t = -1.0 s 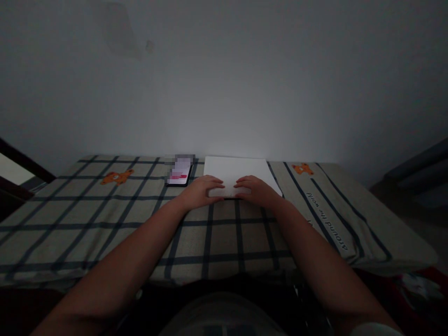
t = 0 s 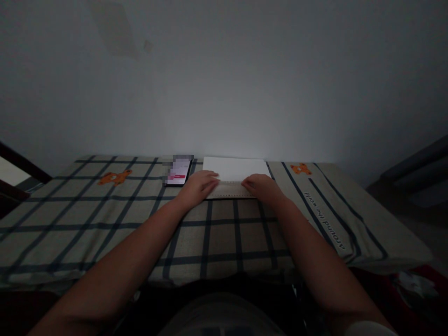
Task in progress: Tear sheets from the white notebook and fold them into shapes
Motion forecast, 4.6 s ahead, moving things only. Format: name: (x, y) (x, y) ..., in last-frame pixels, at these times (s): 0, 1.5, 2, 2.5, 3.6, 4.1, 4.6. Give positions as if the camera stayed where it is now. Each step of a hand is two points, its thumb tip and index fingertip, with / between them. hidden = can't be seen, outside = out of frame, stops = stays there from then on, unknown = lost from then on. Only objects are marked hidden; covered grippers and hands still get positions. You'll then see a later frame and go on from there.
white hole-punched paper sheet: (235, 171) (216, 163) (218, 162) (227, 171) stops
left hand: (217, 184)/(220, 180) (207, 172)/(205, 163) (204, 170)/(206, 159) (207, 176)/(213, 167) (214, 175)/(212, 166) stops
right hand: (243, 183)/(243, 186) (233, 209)/(232, 203) (231, 197)/(234, 198) (242, 177)/(244, 178) (241, 174)/(245, 167) (240, 174)/(246, 185) (241, 173)/(244, 181)

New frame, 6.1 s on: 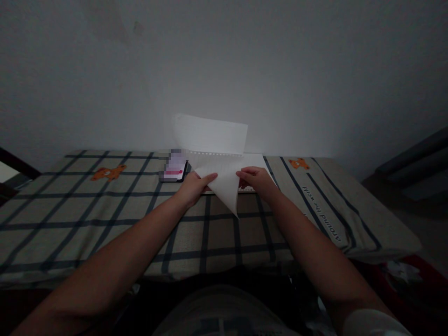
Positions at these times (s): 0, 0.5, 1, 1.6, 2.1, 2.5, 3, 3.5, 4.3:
white hole-punched paper sheet: (218, 157) (225, 161) stops
left hand: (218, 175)/(216, 169) (221, 179)/(219, 174) (202, 160)/(199, 166) (197, 158)/(197, 164) (190, 156)/(191, 162) stops
right hand: (236, 173)/(236, 177) (240, 167)/(241, 172) (242, 166)/(243, 173) (242, 167)/(245, 174) (242, 167)/(246, 174) (243, 167)/(245, 172) (246, 164)/(246, 169) stops

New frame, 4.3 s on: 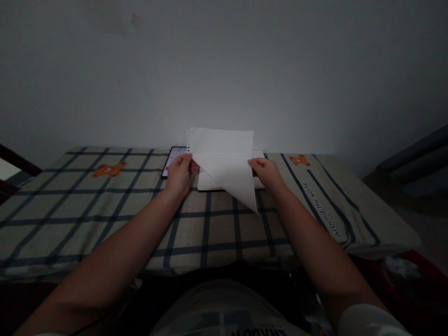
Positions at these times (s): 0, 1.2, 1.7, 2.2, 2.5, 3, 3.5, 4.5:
white hole-punched paper sheet: (226, 161) (227, 159) (224, 158) (221, 156) (223, 158) (222, 164) (218, 150) (222, 133)
left hand: (192, 154)/(193, 158) (206, 160)/(205, 163) (213, 166)/(210, 165) (210, 163)/(208, 163) (215, 168)/(214, 168) (211, 164)/(207, 167) (216, 168)/(214, 170) (219, 170)/(217, 174)
right hand: (247, 161)/(247, 165) (247, 160)/(247, 163) (244, 161)/(245, 164) (242, 164)/(243, 167) (245, 162)/(246, 165) (240, 169)/(242, 171) (239, 165)/(241, 169) (239, 165)/(243, 170)

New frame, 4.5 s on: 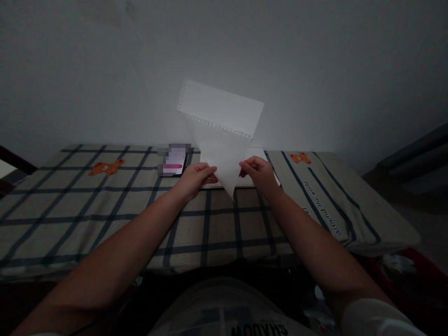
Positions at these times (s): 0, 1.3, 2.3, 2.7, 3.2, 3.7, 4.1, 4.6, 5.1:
white hole-punched paper sheet: (222, 130) (226, 131) (232, 134) (234, 135) (239, 131) (240, 130) (239, 134) (220, 155) (231, 164)
left hand: (219, 168)/(217, 172) (225, 171)/(226, 176) (231, 182)/(233, 188) (231, 184)/(233, 188) (230, 181)/(234, 187) (231, 187)/(233, 188) (231, 190)/(234, 186) (195, 150)/(197, 154) (206, 158)/(209, 159)
right hand: (239, 163)/(243, 168) (239, 161)/(240, 166) (241, 160)/(243, 167) (241, 159)/(243, 167) (245, 157)/(246, 164) (247, 157)/(248, 163) (248, 156)/(250, 162) (239, 170)/(246, 173) (250, 152)/(253, 162)

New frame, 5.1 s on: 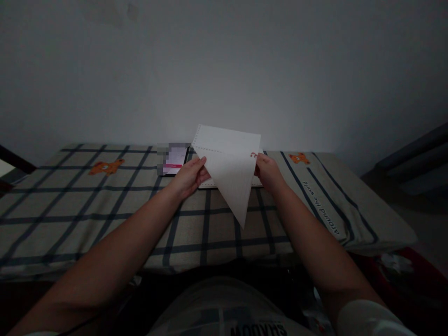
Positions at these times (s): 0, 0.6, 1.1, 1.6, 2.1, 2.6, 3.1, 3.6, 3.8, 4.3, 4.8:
white hole-punched paper sheet: (230, 163) (234, 172) (227, 174) (230, 164) (230, 164) (227, 164) (228, 152) (226, 147) (224, 148) (232, 159) (232, 162)
left hand: (206, 158)/(209, 159) (204, 166)/(204, 164) (203, 160)/(205, 158) (206, 163)/(207, 160) (208, 164)/(208, 159) (206, 163)/(204, 158) (205, 163)/(202, 166) (207, 164)/(202, 165) (206, 164)/(203, 166) (201, 161)/(198, 144) (217, 181)/(221, 182)
right hand: (250, 152)/(253, 162) (254, 153)/(261, 163) (246, 166)/(247, 169) (251, 161)/(256, 165) (251, 161)/(262, 167) (253, 162)/(257, 151) (211, 194)/(215, 179) (226, 184)/(228, 177) (229, 181)/(228, 179) (247, 175)/(244, 175) (248, 178)/(245, 180)

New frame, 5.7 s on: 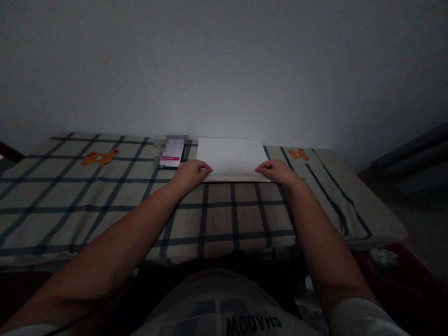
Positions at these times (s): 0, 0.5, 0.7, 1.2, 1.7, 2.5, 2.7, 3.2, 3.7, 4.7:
left hand: (211, 170)/(210, 173) (214, 174)/(219, 176) (215, 182)/(220, 180) (223, 187)/(222, 174) (228, 191)/(223, 173) (231, 191)/(224, 173) (233, 193)/(223, 174) (236, 195)/(234, 175) (241, 194)/(235, 173) (241, 195)/(235, 174)
right hand: (257, 170)/(258, 175) (260, 171)/(261, 175) (260, 171)/(261, 175) (260, 171)/(261, 175) (263, 171)/(265, 175) (261, 172)/(270, 175) (263, 173)/(269, 176) (267, 173)/(270, 175) (269, 172)/(269, 175) (236, 185)/(235, 177)

